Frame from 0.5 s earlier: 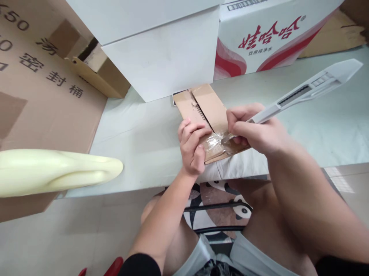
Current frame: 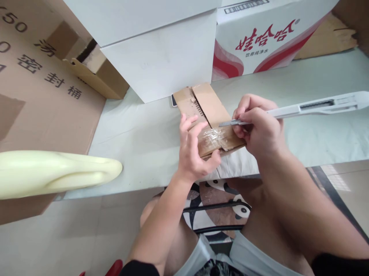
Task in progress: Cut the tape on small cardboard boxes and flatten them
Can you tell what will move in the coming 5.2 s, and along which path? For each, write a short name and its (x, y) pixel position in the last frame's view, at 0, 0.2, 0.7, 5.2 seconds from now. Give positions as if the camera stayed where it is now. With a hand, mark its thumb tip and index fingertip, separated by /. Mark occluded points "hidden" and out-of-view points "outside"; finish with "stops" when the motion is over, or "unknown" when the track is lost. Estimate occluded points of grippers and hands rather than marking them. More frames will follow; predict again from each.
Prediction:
small brown cardboard box: (208, 121) (206, 120) (205, 117) (205, 165)
white utility knife: (297, 110) (297, 114) (299, 125) hidden
left hand: (220, 150)/(207, 125) (218, 148)/(203, 132) (215, 146)/(204, 138) (151, 122)/(166, 130)
right hand: (240, 118)/(242, 121) (239, 119)/(240, 123) (228, 131)/(232, 134) unknown

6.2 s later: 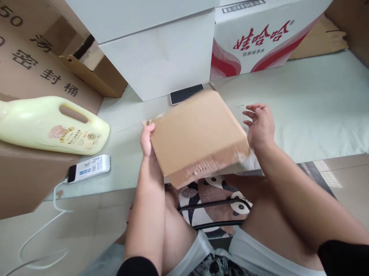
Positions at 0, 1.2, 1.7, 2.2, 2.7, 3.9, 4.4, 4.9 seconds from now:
small brown cardboard box: (199, 138) (199, 126) (202, 125) (203, 129) (194, 114) (193, 148) outside outside
right hand: (255, 108)/(250, 110) (224, 125)/(237, 114) (238, 118)/(243, 112) (232, 119)/(237, 111) (207, 144)/(208, 130) (240, 130)/(234, 136) outside outside

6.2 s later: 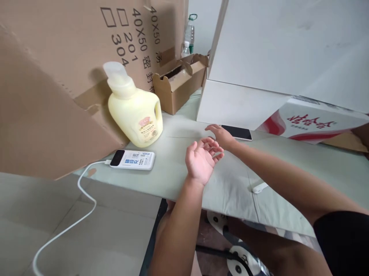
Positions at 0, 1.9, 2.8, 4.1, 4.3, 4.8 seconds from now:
small brown cardboard box: (175, 87) (207, 172) (219, 159) (239, 147) (243, 156) (230, 158)
left hand: (196, 140)/(210, 144) (216, 140)/(204, 139) (223, 144)/(216, 133) (227, 145)/(232, 158) (238, 156)/(232, 169) (243, 157)/(244, 148)
right hand: (210, 138)/(204, 131) (290, 224)/(283, 210) (274, 181)/(284, 164) (292, 208)/(309, 178) (299, 194)/(296, 173) (300, 178)/(289, 167)

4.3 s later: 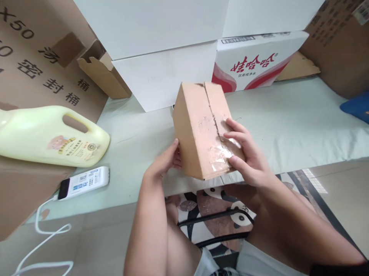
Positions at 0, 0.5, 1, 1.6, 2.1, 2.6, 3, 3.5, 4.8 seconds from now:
white utility knife: (228, 145) (228, 145) (243, 126) (268, 167) (257, 168) (267, 171) (254, 170) (257, 170) (278, 173)
small brown cardboard box: (205, 130) (196, 137) (198, 137) (205, 135) stops
left hand: (181, 137)/(190, 150) (179, 139)/(183, 128) (178, 139)/(183, 128) (186, 140)/(189, 128) stops
right hand: (225, 157)/(218, 138) (241, 136)/(231, 128) (240, 135)/(246, 133) (244, 163)/(253, 167) (239, 163)/(243, 167) (242, 162)/(254, 169) (235, 165)/(242, 169) (237, 166)/(246, 170) (249, 166)/(258, 172)

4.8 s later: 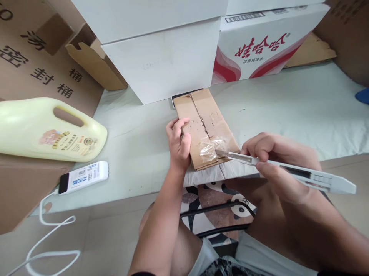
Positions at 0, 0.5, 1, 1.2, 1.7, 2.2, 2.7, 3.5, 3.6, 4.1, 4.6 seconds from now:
white utility knife: (287, 170) (291, 170) (248, 140) (240, 134) hidden hidden hidden hidden (253, 141) hidden hidden
small brown cardboard box: (205, 129) (204, 128) (205, 129) (206, 128) (207, 128) (207, 127) (208, 125) (187, 122) (188, 120) (200, 116) (208, 112)
left hand: (184, 134)/(189, 122) (182, 134)/(188, 121) (183, 133)/(188, 120) (183, 132)/(187, 121) (187, 137)/(192, 123) (195, 138)/(198, 126) (196, 136)/(198, 126) unknown
right hand: (253, 161)/(263, 168) (261, 163)/(274, 170) unknown

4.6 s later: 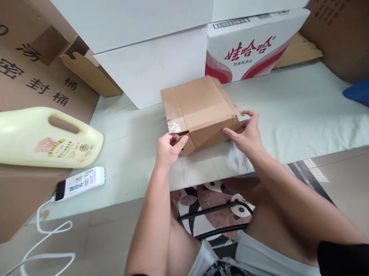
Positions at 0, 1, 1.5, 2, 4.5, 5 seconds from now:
small brown cardboard box: (200, 115) (202, 118) (204, 130) (203, 139) outside hidden
left hand: (189, 136)/(177, 144) (172, 139)/(176, 139) (177, 135)/(174, 136) (169, 134)/(165, 137) (162, 126)/(170, 130) (156, 128)/(165, 132)
right hand: (222, 130)/(240, 115) (238, 118)/(238, 124) (245, 125)/(249, 126) (247, 123)/(251, 127) (354, 52)/(365, 46) unknown

